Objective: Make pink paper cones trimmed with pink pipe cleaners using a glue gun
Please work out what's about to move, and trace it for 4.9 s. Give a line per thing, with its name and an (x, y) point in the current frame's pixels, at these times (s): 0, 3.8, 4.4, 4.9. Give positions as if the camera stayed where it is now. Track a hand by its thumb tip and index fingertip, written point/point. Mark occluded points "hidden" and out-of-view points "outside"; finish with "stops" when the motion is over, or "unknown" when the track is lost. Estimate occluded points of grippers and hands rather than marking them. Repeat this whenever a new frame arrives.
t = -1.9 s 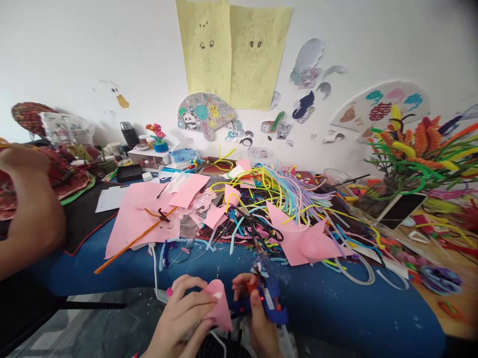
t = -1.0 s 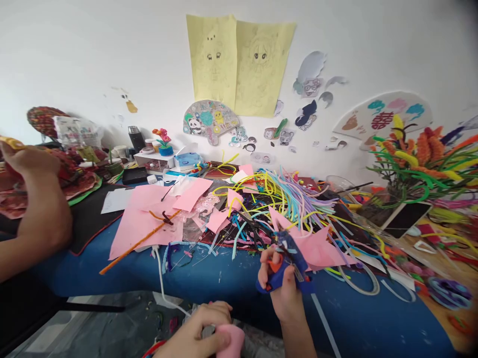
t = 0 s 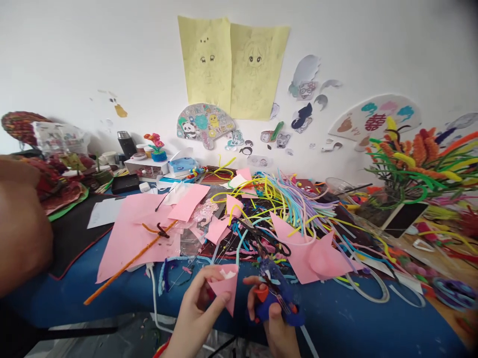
pink paper cone with white stuffing: (226, 285) (250, 332) (244, 313) (249, 308)
blue hot glue gun: (278, 291) hidden (296, 331) (292, 346)
left hand: (225, 289)/(221, 283) (250, 351)/(262, 354) (242, 319)/(248, 322) (241, 319)/(243, 299)

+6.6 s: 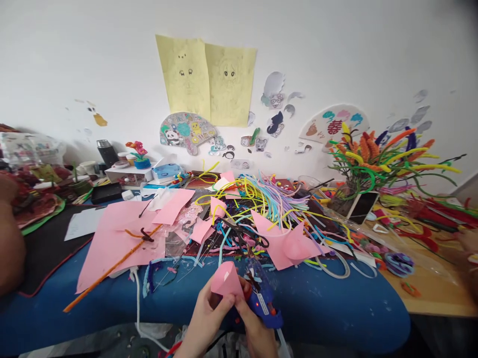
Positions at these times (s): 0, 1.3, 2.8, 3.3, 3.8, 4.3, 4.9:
pink paper cone with white stuffing: (226, 281) (208, 265) stops
left hand: (232, 290)/(232, 269) (207, 271)/(209, 267) (208, 273)/(206, 263) (207, 274)/(206, 266) (208, 274)/(208, 267) (206, 274)/(213, 278) (203, 276)/(214, 283)
right hand: (236, 295)/(235, 281) (265, 301)/(239, 317) (255, 301)/(246, 316) (257, 302)/(245, 317) (255, 298)/(247, 319) stops

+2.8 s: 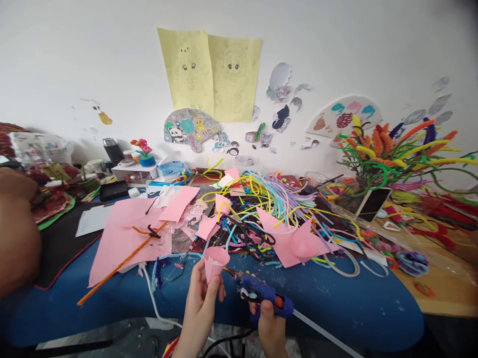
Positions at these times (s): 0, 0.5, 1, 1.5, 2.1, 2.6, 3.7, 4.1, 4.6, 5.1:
pink paper cone with white stuffing: (215, 264) (216, 264) (215, 264) (215, 265) (214, 266) (213, 268) (211, 271) (210, 273) (210, 274) (209, 276)
left hand: (215, 270)/(213, 260) (214, 272)/(213, 263) (215, 271)/(215, 264) (214, 272)/(221, 275) (211, 273)/(222, 280) (205, 273)/(214, 289) (207, 280)/(216, 288) (205, 275)/(216, 292) (206, 275)/(213, 298) (205, 278)/(212, 300)
right hand: (264, 299)/(254, 313) (266, 301)/(253, 315) (264, 297)/(255, 316) (266, 296)/(257, 317) (266, 296)/(257, 317) (271, 298)/(255, 314) (270, 302)/(251, 310) (271, 302)/(255, 316) (267, 305)/(252, 315) (269, 308)/(253, 323)

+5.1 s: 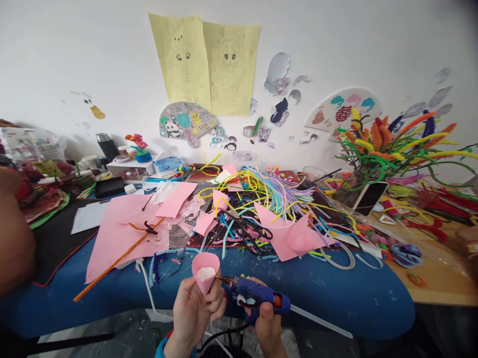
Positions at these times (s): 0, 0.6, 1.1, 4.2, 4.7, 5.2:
pink paper cone with white stuffing: (205, 271) (202, 278) (200, 285) hidden hidden hidden
blue hot glue gun: (259, 295) (259, 300) (260, 299) (227, 266) (177, 222) (178, 224)
left hand: (201, 273)/(208, 294) (203, 275)/(215, 292) (208, 279)/(203, 306) unknown
right hand: (264, 301)/(249, 316) (265, 309)/(247, 317) (266, 308)/(247, 317) (219, 271)/(224, 263) (178, 236)/(185, 221) (178, 234)/(185, 224)

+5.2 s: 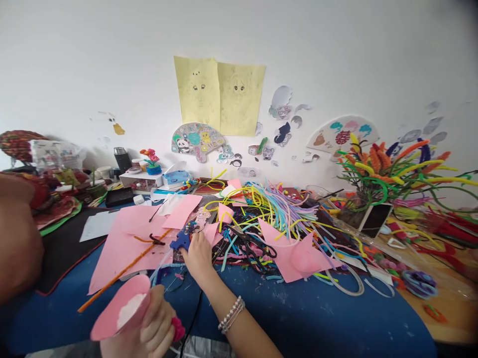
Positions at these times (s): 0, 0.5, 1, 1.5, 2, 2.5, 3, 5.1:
pink paper cone with white stuffing: hidden (156, 298) (184, 282) (196, 275) (211, 265) (217, 264) (217, 268) hidden
blue hot glue gun: (185, 237) (184, 240) (186, 246) stops
pale pink pipe cleaner: hidden hidden hidden hidden (282, 233) (251, 289) (248, 301) (249, 307)
right hand: (183, 247)/(190, 237) (185, 249)/(190, 239) (228, 255)/(229, 243) (247, 231)/(248, 224) (277, 235)/(272, 232) (263, 294)/(259, 295) (253, 305)/(251, 316) (248, 303)/(250, 313)

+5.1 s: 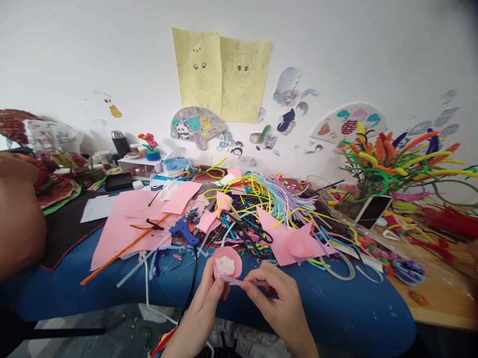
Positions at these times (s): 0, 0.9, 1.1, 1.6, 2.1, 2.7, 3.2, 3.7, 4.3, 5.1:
pink paper cone with white stuffing: hidden (222, 267) (222, 268) (220, 269) (223, 272) (224, 278) (225, 281) (228, 287) (231, 286) (233, 275)
pale pink pipe cleaner: (243, 283) (240, 282) (239, 282) (241, 283) (239, 285) (239, 289) (240, 292) (242, 300) (240, 303) (243, 282)
right hand: (243, 280)/(244, 289) (244, 282)/(246, 288) (244, 281)/(246, 288) (244, 281)/(248, 285) (242, 278)/(251, 284) (240, 284)/(251, 283) (252, 281)/(254, 282) (250, 286)/(251, 285) (254, 296)/(235, 301) (244, 290)/(238, 269)

